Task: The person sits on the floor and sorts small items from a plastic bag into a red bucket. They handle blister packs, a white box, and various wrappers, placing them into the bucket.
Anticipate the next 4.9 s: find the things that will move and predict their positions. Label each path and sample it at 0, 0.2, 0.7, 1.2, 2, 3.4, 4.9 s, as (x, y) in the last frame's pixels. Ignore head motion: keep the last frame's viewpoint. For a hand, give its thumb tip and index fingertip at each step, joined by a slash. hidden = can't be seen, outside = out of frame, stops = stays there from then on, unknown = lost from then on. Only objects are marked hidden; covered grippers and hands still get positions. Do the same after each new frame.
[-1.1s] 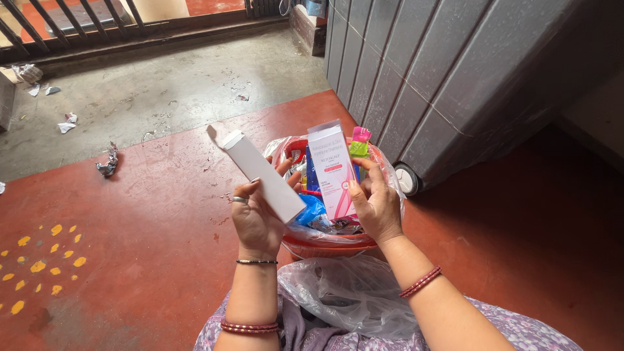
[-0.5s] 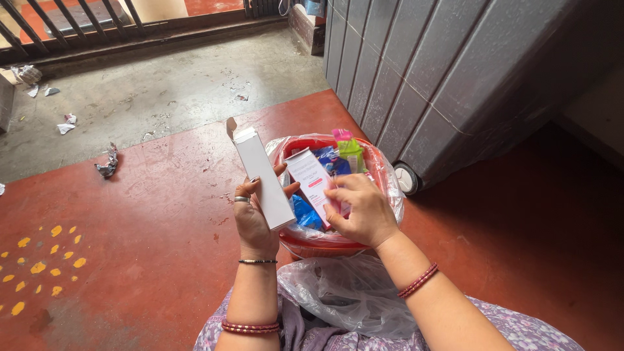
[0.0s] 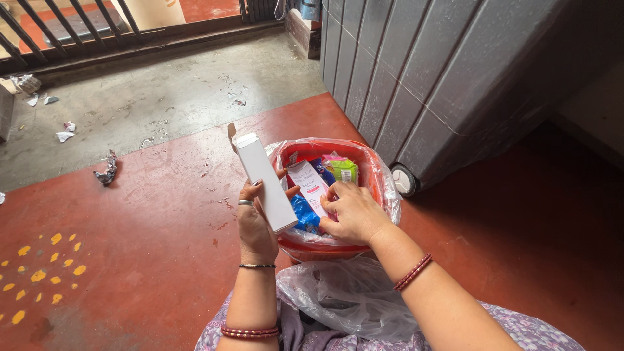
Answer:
long white carton with open flap: (265, 182) (273, 177) (328, 167) (343, 152) (337, 177) (335, 180) (339, 189)
left hand: (256, 185)/(268, 166) (270, 183)/(272, 165) (322, 201)/(318, 178) (338, 227)/(321, 183) (313, 216)/(315, 191) (331, 223)/(320, 192) (325, 231)/(315, 207)
right hand: (322, 221)/(324, 206) (321, 211)/(321, 185) (332, 204)/(341, 187) (353, 182)/(364, 153) (340, 197)/(357, 185) (343, 196)/(343, 181) (332, 254)/(330, 225)

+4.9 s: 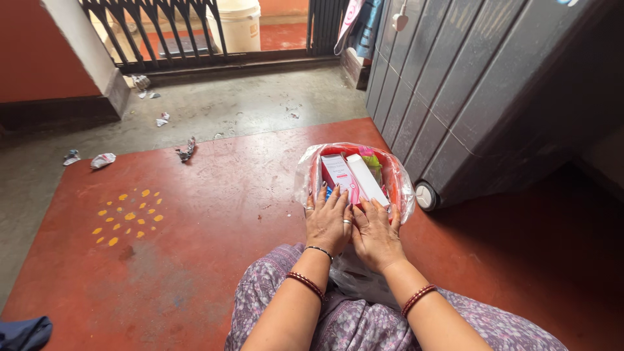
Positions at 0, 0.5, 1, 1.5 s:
left hand: (349, 208)/(345, 191) (350, 222)/(338, 192) (347, 263)/(345, 192) (352, 256)/(348, 190)
right hand: (351, 227)/(354, 206) (351, 244)/(351, 198) (356, 263)/(354, 196) (362, 255)/(356, 192)

